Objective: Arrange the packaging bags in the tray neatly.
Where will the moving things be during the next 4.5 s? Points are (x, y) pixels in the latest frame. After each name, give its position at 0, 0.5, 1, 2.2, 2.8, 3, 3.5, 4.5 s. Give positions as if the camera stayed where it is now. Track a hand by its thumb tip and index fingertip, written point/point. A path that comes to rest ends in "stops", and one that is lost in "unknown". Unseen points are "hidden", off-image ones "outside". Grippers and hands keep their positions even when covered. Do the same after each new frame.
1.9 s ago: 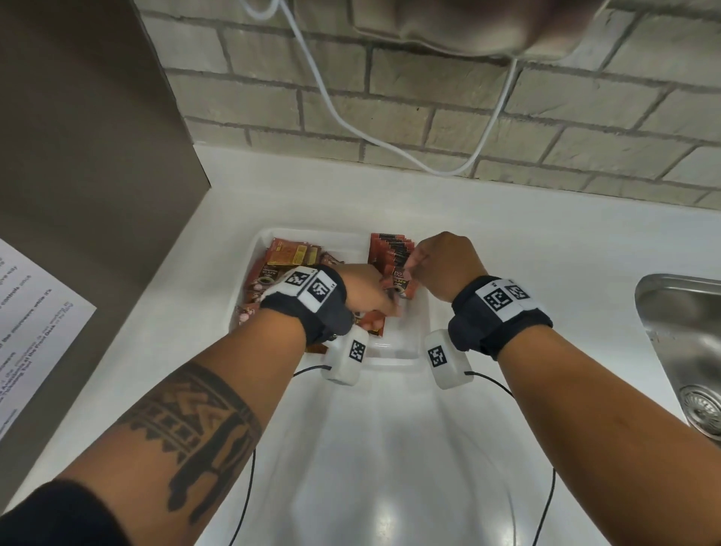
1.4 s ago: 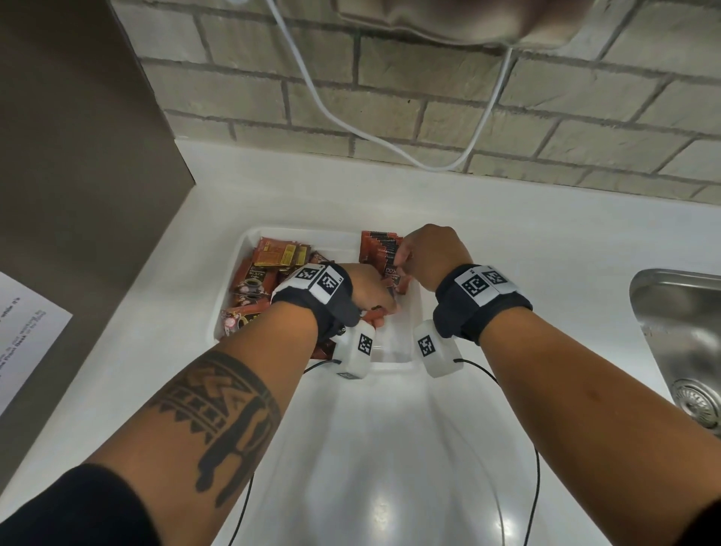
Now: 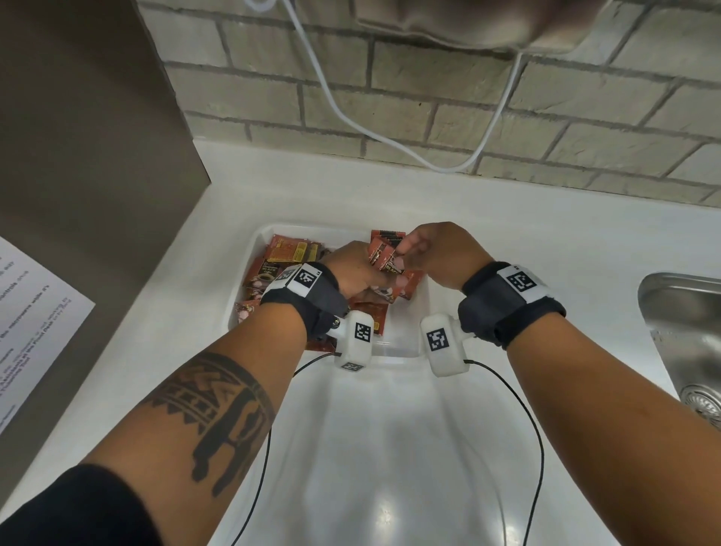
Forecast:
orange coffee sachet: (384, 257) (407, 277) (405, 284) hidden hidden hidden hidden hidden
orange coffee sachet: hidden hidden hidden (384, 264) (401, 275) (404, 285) (406, 283) hidden
left hand: (403, 284)/(399, 275) (388, 289)/(356, 289) (399, 310)/(381, 315) (395, 298)/(389, 292) (382, 293)/(356, 297) (398, 312)/(382, 316) (403, 308)/(389, 317) (385, 298)/(402, 291)
right hand: (397, 262)/(399, 255) (420, 258)/(414, 263) (417, 270)/(406, 273) (396, 259)/(405, 255) (417, 261)/(412, 267) (418, 268)/(413, 275) (419, 271)/(410, 274) (404, 266)/(401, 263)

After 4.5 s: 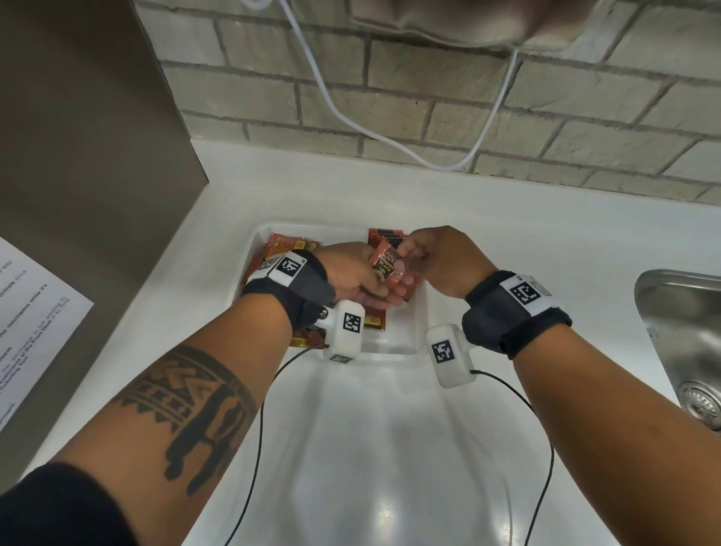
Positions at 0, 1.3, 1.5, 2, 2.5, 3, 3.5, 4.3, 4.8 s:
orange coffee sachet: (385, 261) (402, 286) hidden hidden hidden hidden hidden hidden hidden
left hand: (382, 296)/(400, 289) (384, 309)/(376, 315) (372, 313)/(370, 319) (366, 303)/(365, 296) (358, 311)/(349, 306) (376, 314)/(373, 310) (376, 313)/(370, 309) (366, 333)/(358, 311) (360, 344)/(357, 315)
right hand: (401, 264)/(399, 261) (412, 306)/(421, 316) (410, 323)/(410, 324) (410, 313)/(413, 319) (412, 308)/(414, 317) (403, 313)/(413, 320) (406, 312)/(413, 314) (389, 330)/(396, 330) (398, 328)/(404, 329)

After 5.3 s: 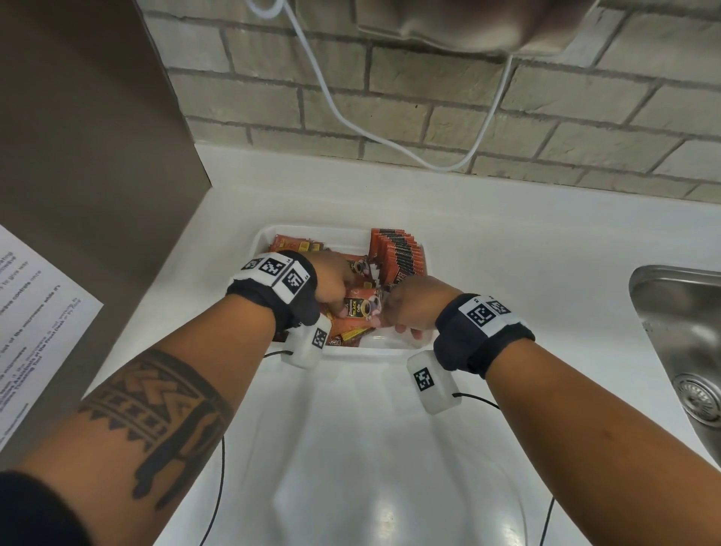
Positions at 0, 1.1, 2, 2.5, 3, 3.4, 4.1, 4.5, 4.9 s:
bunch of orange coffee sachets: hidden hidden (339, 278) (312, 262) (329, 252) (314, 263) (306, 264) (329, 260) (327, 250)
left hand: (346, 312)/(347, 293) (348, 289)/(341, 274) (330, 283)/(324, 273) (310, 249)/(314, 249) (321, 227)/(341, 241) (321, 251)/(333, 239) (314, 257)/(330, 236) (326, 234)/(343, 228) (337, 249)/(342, 230)
right hand: (371, 319)/(396, 329) (376, 317)/(377, 303) (373, 309)/(376, 304) (364, 273)/(367, 261) (344, 253)/(349, 245) (352, 292)/(364, 277) (376, 299)/(377, 301) (361, 256)/(365, 242) (350, 241)/(358, 231)

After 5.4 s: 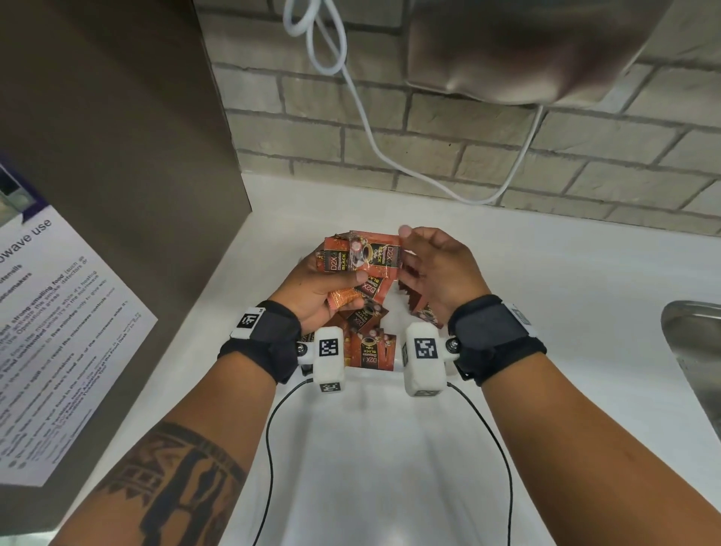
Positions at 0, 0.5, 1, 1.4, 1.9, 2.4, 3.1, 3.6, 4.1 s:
bunch of orange coffee sachets: (356, 268) (349, 262) (354, 280) (347, 279) (361, 284) (364, 274) (368, 267) (360, 262) (374, 266)
left hand: (366, 277)/(364, 253) (357, 266)/(356, 235) (366, 274)/(371, 254) (367, 255)/(373, 250) (383, 257)/(384, 272) (368, 245)/(380, 252) (381, 265)/(382, 247) (382, 254)/(389, 247) (383, 236)/(387, 252)
right hand: (396, 234)/(401, 240) (413, 236)/(417, 223) (377, 262)/(375, 255) (384, 305)/(374, 289) (368, 294)/(375, 272) (386, 276)/(388, 257) (417, 229)/(402, 246) (393, 302)/(381, 273) (395, 260)/(399, 246)

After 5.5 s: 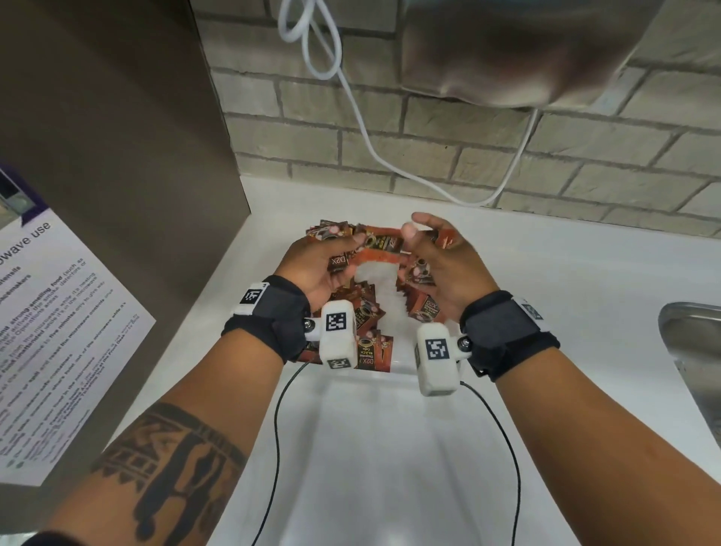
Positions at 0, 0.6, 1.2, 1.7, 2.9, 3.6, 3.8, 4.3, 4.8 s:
bunch of orange coffee sachets: (355, 244) (369, 260) (361, 244) (368, 246) (382, 246) (408, 268) (417, 266) (400, 267) (402, 239)
left hand: (363, 238)/(361, 236) (384, 263)/(391, 260) (381, 252)/(371, 241) (375, 244)/(384, 241) (384, 249)/(388, 232) (396, 273)/(396, 252) (402, 279)/(414, 212) (397, 289)/(426, 238) (422, 218)/(405, 198)
right hand: (402, 230)/(411, 220) (421, 233)/(418, 212) (388, 291)/(383, 270) (397, 277)/(389, 254) (388, 245)/(398, 231) (385, 271)/(379, 267) (398, 265)/(389, 252) (385, 267)/(379, 263) (392, 242)/(378, 229)

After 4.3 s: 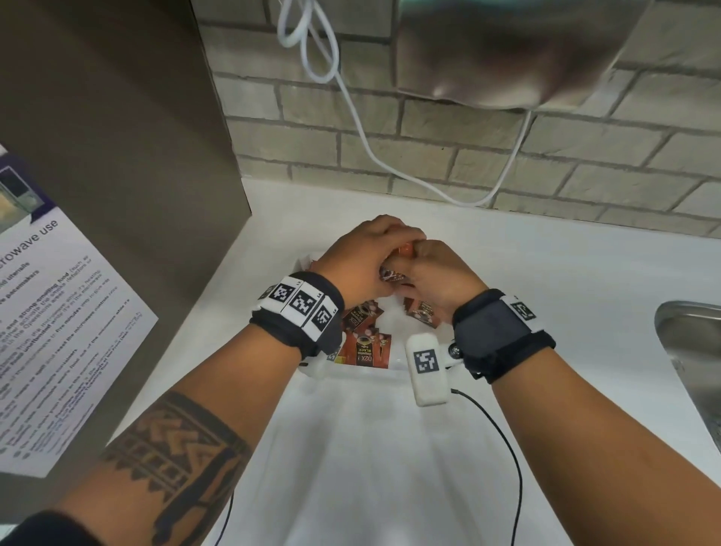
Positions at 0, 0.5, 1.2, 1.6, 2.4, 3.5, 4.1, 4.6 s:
bunch of orange coffee sachets: (397, 265) (397, 237) (399, 253) (404, 257) (401, 265) (423, 332) stops
left hand: (393, 286)/(421, 236) (416, 216)/(401, 197) (417, 257)/(428, 245) (427, 267)/(425, 230) (421, 290)/(414, 247) (412, 353)/(404, 349) (422, 344)/(412, 340) (420, 347)/(412, 342)
right hand: (381, 265)/(376, 261) (388, 239)/(374, 227) (396, 268)/(412, 222) (411, 249)/(420, 227) (419, 247)/(418, 245) (441, 299)/(433, 305) (442, 310)/(434, 303) (442, 315)/(439, 302)

